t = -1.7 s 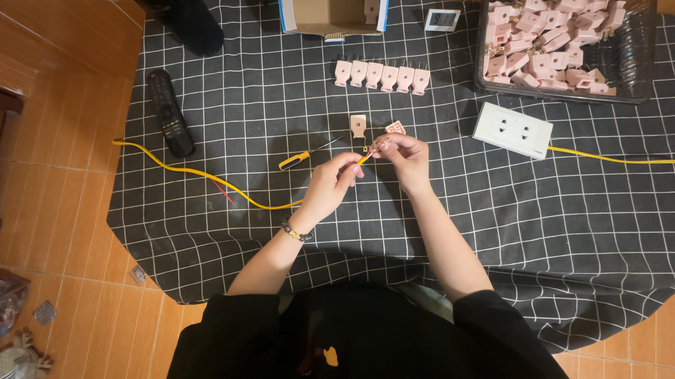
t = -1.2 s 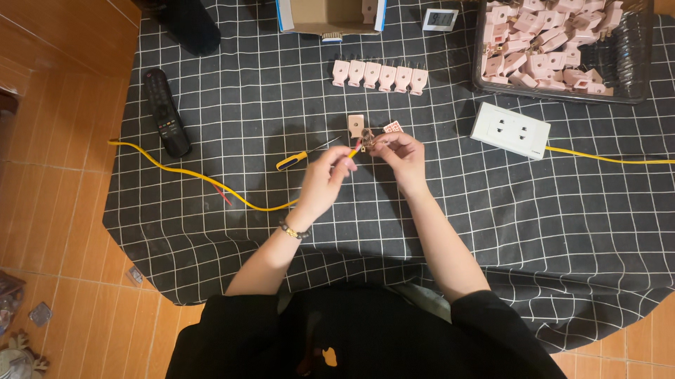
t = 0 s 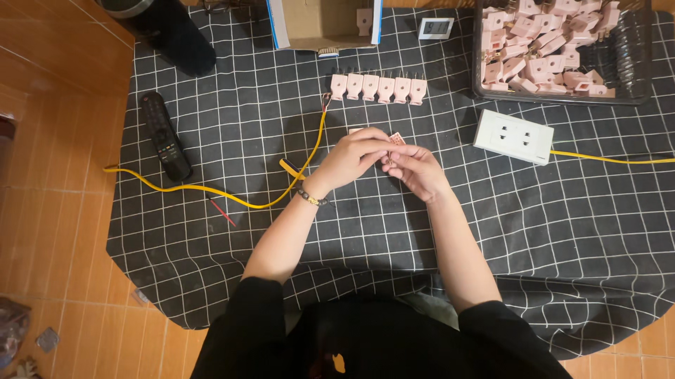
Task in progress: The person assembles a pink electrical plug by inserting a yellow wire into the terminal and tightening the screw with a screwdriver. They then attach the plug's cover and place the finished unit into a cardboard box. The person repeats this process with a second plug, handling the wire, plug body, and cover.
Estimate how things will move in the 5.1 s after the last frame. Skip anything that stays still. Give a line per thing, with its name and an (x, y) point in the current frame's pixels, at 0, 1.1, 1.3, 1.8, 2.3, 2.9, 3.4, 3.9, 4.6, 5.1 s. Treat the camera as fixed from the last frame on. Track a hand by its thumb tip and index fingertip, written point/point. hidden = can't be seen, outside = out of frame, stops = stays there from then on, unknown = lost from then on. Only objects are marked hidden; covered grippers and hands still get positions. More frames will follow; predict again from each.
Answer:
yellow-handled screwdriver: (295, 174) (295, 174) (295, 174) (295, 174) (295, 174) (295, 174) (302, 177) (295, 174) (294, 150) (344, 177)
open pink plug body: (397, 138) (398, 141) (398, 138) (394, 146) (395, 146) (399, 148) (397, 149) stops
left hand: (385, 150)/(396, 149) (375, 139)/(380, 140) (372, 137)/(377, 138) (372, 137)/(377, 137) (373, 138)/(379, 140) (379, 144)/(384, 145) (293, 189)/(306, 170) (291, 181)/(298, 160) (287, 157)/(295, 141) (337, 183)/(321, 175)
right hand: (392, 154)/(385, 148) (390, 148)/(402, 134) (390, 147)/(399, 129) (387, 155)/(394, 135) (383, 154)/(393, 134) (390, 147)/(394, 134) (388, 150)/(394, 135) (388, 151)/(395, 134) (387, 152)/(394, 135) (385, 156)/(391, 139)

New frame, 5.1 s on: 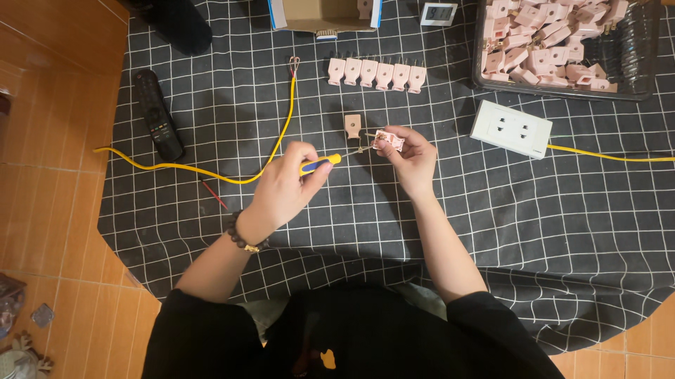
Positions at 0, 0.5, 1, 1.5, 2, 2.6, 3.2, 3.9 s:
yellow-handled screwdriver: (332, 160) (340, 161) (342, 158) (360, 154) (361, 143) (358, 143) (356, 144) (366, 150)
left hand: (327, 167)/(312, 159) (339, 168)/(336, 161) (343, 166)/(334, 159) (371, 166)/(382, 156) (362, 146)/(389, 125) (371, 144)/(378, 124) (372, 145)/(385, 111) (368, 148)/(389, 135)

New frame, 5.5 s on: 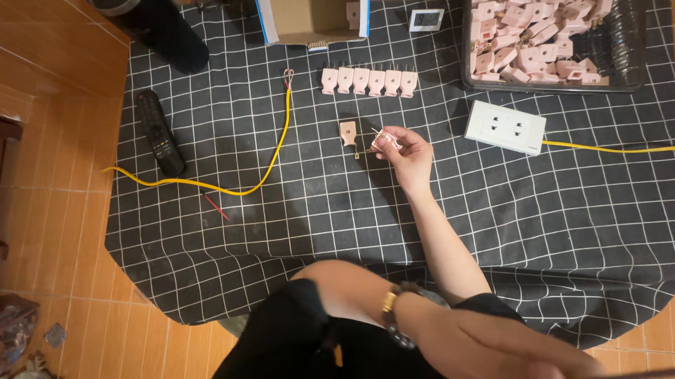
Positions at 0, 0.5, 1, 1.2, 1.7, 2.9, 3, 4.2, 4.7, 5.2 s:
yellow-handled screwdriver: hidden (346, 158) (343, 154) (345, 155) (343, 148) (338, 154) (340, 154) (358, 157) (339, 145) (350, 159)
open pink plug body: (387, 142) (395, 133) (393, 122) (392, 122) (392, 134) stops
metal plug pin with brass terminal: (377, 133) (390, 119) (393, 114) (391, 115) hidden (385, 133) (390, 130) (391, 135) (395, 131) (380, 145)
right hand: (380, 140)/(385, 129) (389, 132)/(399, 118) (393, 130)/(404, 113) (392, 131)/(402, 113) (393, 136)/(397, 123) (383, 142)/(375, 135) (387, 139)/(380, 132) (399, 128)/(402, 127) (405, 124)/(402, 122) (383, 145)/(376, 133)

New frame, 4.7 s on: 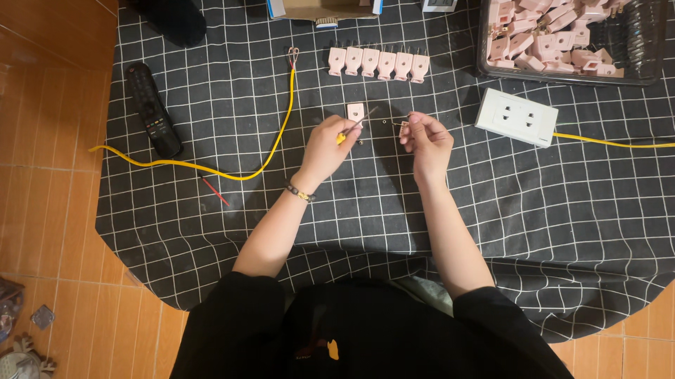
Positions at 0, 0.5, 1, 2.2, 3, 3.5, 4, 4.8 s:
yellow-handled screwdriver: (344, 136) (356, 151) (354, 152) (353, 147) (337, 139) (340, 140) (343, 144) (347, 154)
metal plug pin with brass terminal: (403, 123) (387, 137) (380, 141) (405, 120) (372, 141) (374, 138) (375, 138) (378, 146)
left hand: (360, 135)/(359, 131) (373, 145)/(380, 137) (374, 147)/(377, 143) (360, 150)/(361, 144) (363, 138)/(364, 131) (367, 138)/(370, 132) (369, 142)/(371, 134) (370, 147)/(376, 141)
right hand: (414, 116)/(411, 113) (391, 137)/(384, 124) (381, 142)/(375, 131) (417, 118)/(415, 114) (381, 138)/(382, 132) stops

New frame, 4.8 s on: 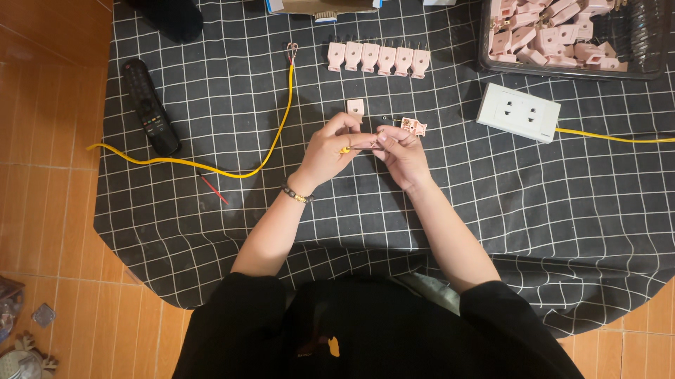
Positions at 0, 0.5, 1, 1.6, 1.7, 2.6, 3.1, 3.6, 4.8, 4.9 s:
yellow-handled screwdriver: (346, 149) (344, 149) (338, 141) (313, 138) (315, 138) (334, 154) (325, 146) hidden hidden (366, 142)
metal plug pin with brass terminal: (378, 141) (376, 141) (372, 142) (391, 133) (391, 134) (380, 143) (375, 144) hidden (374, 146) (377, 143)
small brass terminal screw: hidden hidden (370, 146) (387, 135) (387, 136) (378, 141) (372, 144) hidden hidden hidden
left hand: (369, 142)/(376, 137) (368, 141)/(375, 136) (365, 141)/(363, 109) (313, 150)/(322, 129) (315, 148)/(323, 128) (336, 158)/(348, 153) (343, 146)/(343, 151) (376, 145)/(367, 136) (359, 141)/(379, 116) (376, 153)/(377, 131)
right hand: (381, 135)/(378, 128) (379, 139)/(376, 128) (379, 139)/(378, 129) (398, 133)/(400, 124) (398, 133)/(400, 125) (389, 140)/(392, 132) (382, 144)/(386, 135) stops

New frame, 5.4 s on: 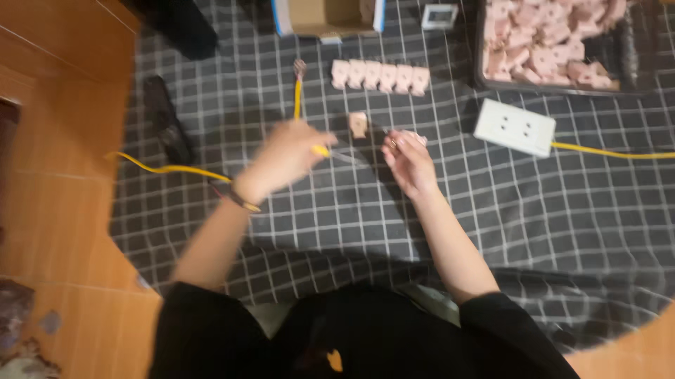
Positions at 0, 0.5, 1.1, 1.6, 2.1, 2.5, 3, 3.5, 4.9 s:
yellow-handled screwdriver: (322, 152) hidden hidden hidden (357, 171) (357, 171) (357, 171) (357, 171) (328, 150)
open pink plug body: (419, 139) (419, 139) (419, 139) (419, 139) (419, 139) (410, 143) (389, 146) (388, 145) (395, 142)
metal plug pin with brass terminal: (391, 144) (382, 147) (378, 160) (380, 157) (383, 153) (380, 145) (376, 143) (375, 144) (378, 139)
left hand: (320, 155)/(335, 140) (372, 141)/(386, 134) (372, 154)/(380, 153) (375, 162)/(377, 158) (373, 148)/(374, 148) (369, 143)/(371, 143) (370, 142)/(372, 141) (368, 141)/(369, 142) (325, 158)/(328, 141)
right hand: (397, 140)/(390, 132) (387, 149)/(380, 137) (379, 156)/(372, 151) (379, 154)/(374, 150) (386, 141)/(395, 128) (399, 155)/(411, 129) (378, 158)/(387, 134) (377, 156)/(385, 135) (389, 143)/(392, 131)

